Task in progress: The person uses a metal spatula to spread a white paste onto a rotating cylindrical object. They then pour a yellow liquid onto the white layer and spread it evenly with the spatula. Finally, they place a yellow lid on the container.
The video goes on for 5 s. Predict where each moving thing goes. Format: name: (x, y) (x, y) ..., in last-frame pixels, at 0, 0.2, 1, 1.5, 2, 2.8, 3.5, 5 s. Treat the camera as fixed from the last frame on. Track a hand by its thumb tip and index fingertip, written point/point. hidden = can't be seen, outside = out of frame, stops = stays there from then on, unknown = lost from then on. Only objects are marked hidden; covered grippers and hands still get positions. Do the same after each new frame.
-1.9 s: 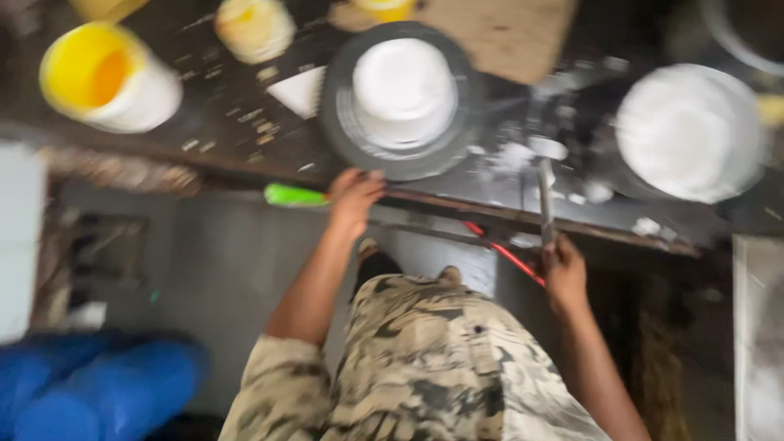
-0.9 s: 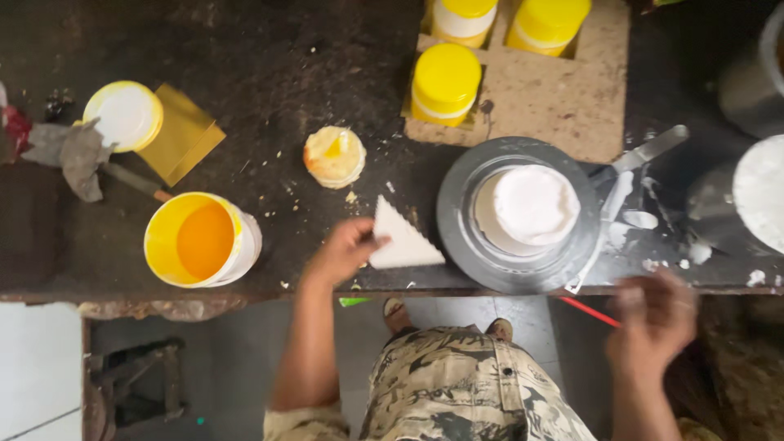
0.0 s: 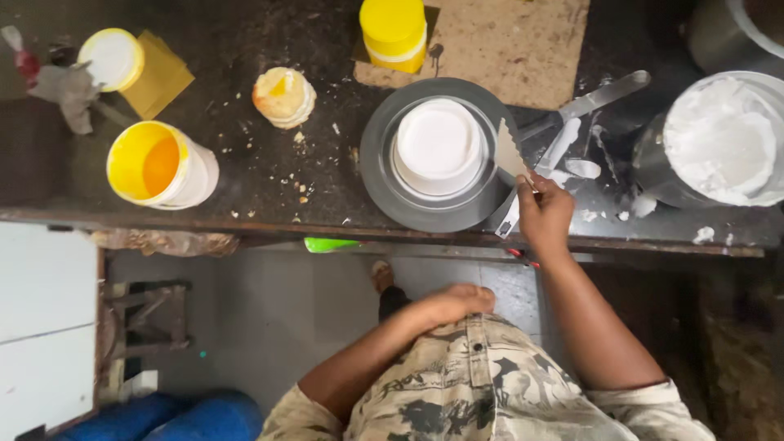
white triangular serrated scraper: (510, 154) (497, 166) (485, 195) (479, 237) (610, 189) (489, 177) (471, 187) (467, 212)
round gray cake turntable: (439, 156) (449, 160) (453, 161) (449, 153) (440, 153) (446, 153) (442, 151) (451, 154)
white frosted cylindrical cake: (439, 146) (451, 149) (456, 151) (452, 141) (439, 142) (448, 140) (447, 136) (455, 140)
left hand: (468, 261)/(470, 261) (436, 249)/(433, 244) (370, 198)/(379, 203) (382, 199)/(394, 200) (386, 116)/(374, 121) (385, 238)/(395, 240) (424, 248)/(431, 248) (396, 234)/(392, 228)
right hand: (522, 181)/(524, 176) (502, 190)/(505, 185) (480, 222)/(488, 198) (514, 251)/(512, 244) (622, 224)/(626, 201) (494, 200)/(493, 185) (470, 212)/(475, 191) (473, 245)/(475, 223)

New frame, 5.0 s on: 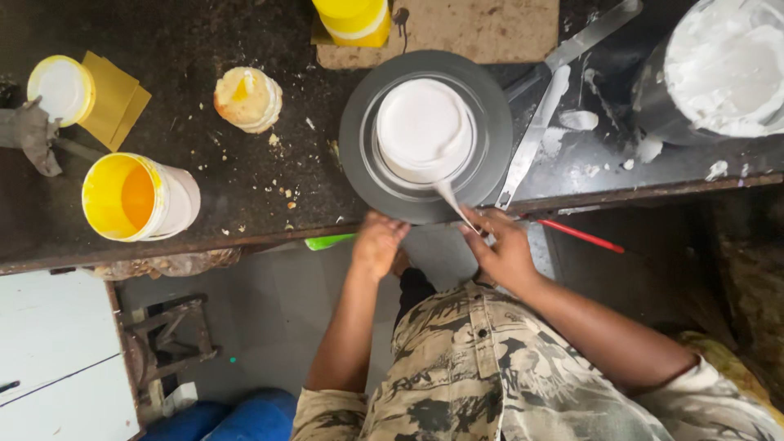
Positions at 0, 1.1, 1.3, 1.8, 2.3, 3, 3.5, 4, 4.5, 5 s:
white triangular serrated scraper: (452, 200) (474, 118) (465, 122) (465, 156) (462, 164) (457, 168) (455, 171) (452, 177) (454, 176) (466, 177)
round gray cake turntable: (425, 137) (420, 125) (416, 121) (422, 126) (421, 130) (418, 131) (418, 132) (417, 132) (420, 133) (426, 135)
white frosted cylindrical cake: (423, 129) (416, 116) (412, 112) (419, 117) (416, 121) (410, 121) (413, 122) (414, 122) (414, 127) (419, 129)
left hand: (387, 226)/(381, 219) (399, 244)/(396, 233) (388, 246)/(386, 234) (386, 236)/(386, 226) (385, 233)/(386, 226) (380, 230)/(385, 225) (385, 232)/(389, 225) (376, 202)/(396, 202) (435, 234)/(440, 234) (383, 206)/(396, 203)
right hand: (465, 233)/(463, 208) (495, 147)/(493, 131) (479, 152)/(476, 138) (474, 182)/(471, 166) (469, 195)/(469, 176) (465, 202)/(467, 181) (463, 207)/(467, 184) (457, 214)/(459, 185) (459, 216)/(460, 184) (468, 214)/(470, 182)

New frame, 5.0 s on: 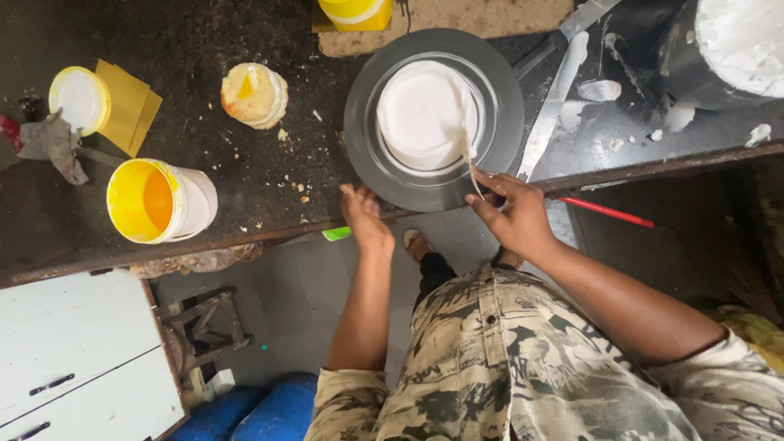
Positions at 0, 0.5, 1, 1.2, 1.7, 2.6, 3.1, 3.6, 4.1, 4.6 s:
white triangular serrated scraper: (470, 164) (467, 164) (477, 157) (483, 163) (532, 153) (604, 140) (510, 155) stops
long all-metal spatula blade: (552, 108) (552, 108) (552, 108) (552, 108) (552, 108) (539, 108) (526, 158) (569, 195) (545, 129) (606, 272)
round gray cake turntable: (434, 120) (433, 125) (438, 124) (436, 123) (434, 122) (418, 122) stops
white frosted cylindrical cake: (426, 114) (426, 120) (433, 120) (431, 119) (427, 116) (410, 114) stops
left hand: (388, 196)/(402, 192) (410, 211)/(419, 210) (354, 184)/(368, 181) (347, 184)/(367, 178) (381, 189)/(384, 195) (523, 165)/(502, 147) (516, 187)/(511, 185) (519, 221)/(513, 216) (526, 209)/(535, 197) (527, 239)/(516, 235)
right hand: (471, 203)/(472, 169) (475, 203)/(476, 173) (488, 198)/(488, 170) (493, 202)/(494, 176) (734, 132)/(730, 120) (622, 157)/(616, 149) (560, 151)/(561, 145) (727, 83)/(725, 73) (606, 161)/(603, 130) outside

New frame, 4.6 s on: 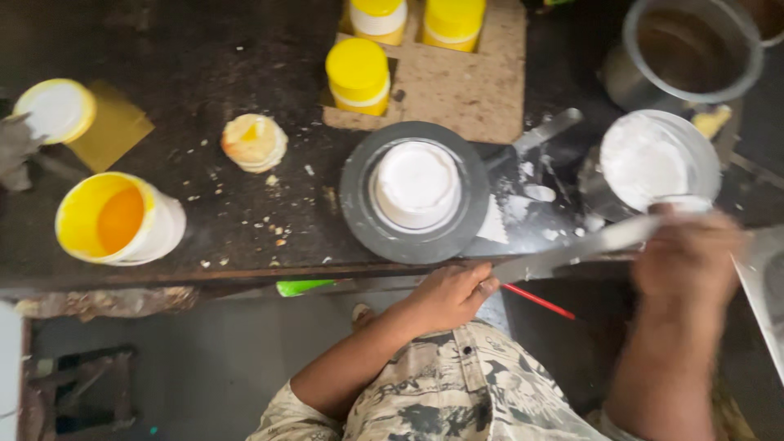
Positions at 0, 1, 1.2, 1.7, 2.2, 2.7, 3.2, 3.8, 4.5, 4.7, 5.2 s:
long all-metal spatula blade: (582, 250) (508, 236) (510, 222) (515, 214) (495, 174) (489, 206) (416, 184) (563, 240) (452, 176) (441, 183) (423, 168)
round gray cake turntable: (414, 192) (414, 192) (414, 192) (414, 192) (414, 192) (415, 191) (421, 193) (418, 197) (388, 191) (388, 194) (381, 186)
white frosted cylindrical cake: (416, 184) (416, 184) (416, 184) (416, 184) (416, 184) (416, 182) (424, 186) (421, 191) (385, 183) (386, 186) (377, 178)
left hand: (491, 281)/(480, 280) (469, 275)/(464, 275) (488, 269)/(485, 279) (492, 257)/(486, 259) (463, 248)/(467, 258) (360, 251)/(356, 246) (379, 266)/(374, 257) (481, 302)/(482, 302) (397, 262)/(396, 265) (378, 267)/(380, 266) (431, 276)/(430, 265)
right hand: (668, 221)/(668, 234) (538, 223)/(587, 169) (545, 224)/(580, 178) (573, 210)/(568, 201) (551, 219)/(547, 205) (513, 270)/(522, 242) (444, 242)/(445, 222) (712, 237)/(718, 223) (490, 226)/(490, 214) (478, 226)/(481, 218) (456, 229)/(444, 210)

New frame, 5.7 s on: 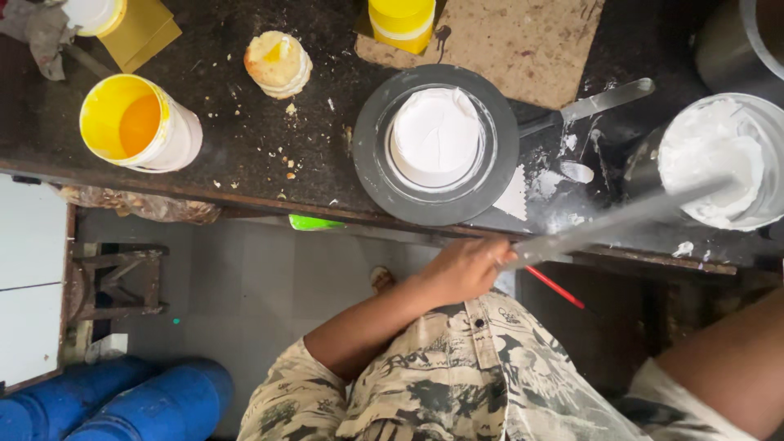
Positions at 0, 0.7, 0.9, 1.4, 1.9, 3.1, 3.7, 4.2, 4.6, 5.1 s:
long all-metal spatula blade: (619, 218) (520, 143) (502, 140) (488, 159) (580, 203) (508, 139) (543, 139) (552, 191) (559, 139) (521, 143)
round gray cake turntable: (435, 146) (450, 151) (449, 148) (451, 148) (451, 148) (455, 153) (448, 155) (448, 155) (454, 153) (466, 152)
white frosted cylindrical cake: (435, 136) (452, 141) (451, 138) (453, 138) (453, 138) (458, 144) (451, 146) (451, 146) (457, 144) (472, 144)
left hand: (505, 259)/(504, 259) (442, 241)/(436, 230) (425, 240)/(424, 232) (490, 251)/(495, 243) (500, 257)/(494, 260) (399, 207)/(403, 211) (511, 235)/(515, 240) (484, 240)/(480, 244) (449, 219)/(439, 208) (417, 210)/(410, 207)
right hand: (766, 221)/(769, 210) (531, 200)/(536, 192) (519, 195)/(523, 196) (491, 193)/(484, 183) (750, 229)/(759, 229) (524, 193)/(520, 187) (520, 200)/(517, 193) (687, 216)/(703, 221) (534, 211)/(556, 174) (533, 202)/(545, 188)

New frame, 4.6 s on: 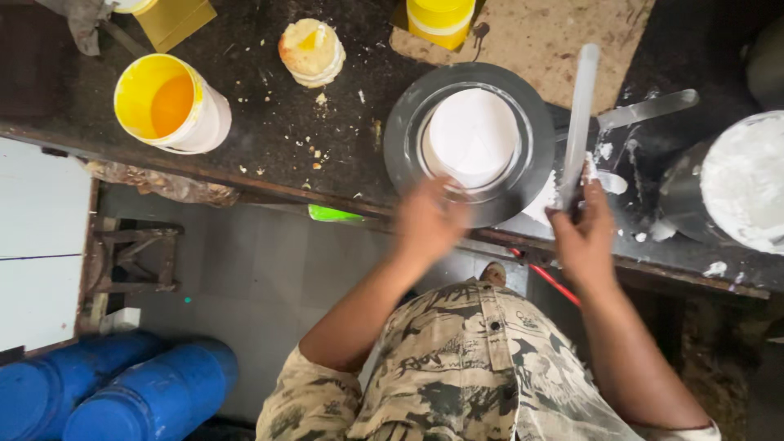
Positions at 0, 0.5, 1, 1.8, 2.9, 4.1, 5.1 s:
long all-metal spatula blade: (578, 132) (539, 137) (463, 176) (581, 172) (534, 132) (582, 185) (522, 147)
round gray cake turntable: (468, 146) (481, 145) (474, 147) (474, 147) (477, 147) stops
left hand: (461, 213)/(451, 202) (429, 204)/(422, 201) (458, 235)/(454, 233) (500, 226)/(500, 227) (432, 206)/(428, 208) (514, 238)/(510, 245) (439, 211)/(425, 197)
right hand: (550, 207)/(574, 170) (549, 198)/(562, 184) (512, 225)/(506, 210) (748, 201)/(770, 176) (544, 191)/(556, 178) (743, 238)/(743, 214) (536, 211)/(548, 193)

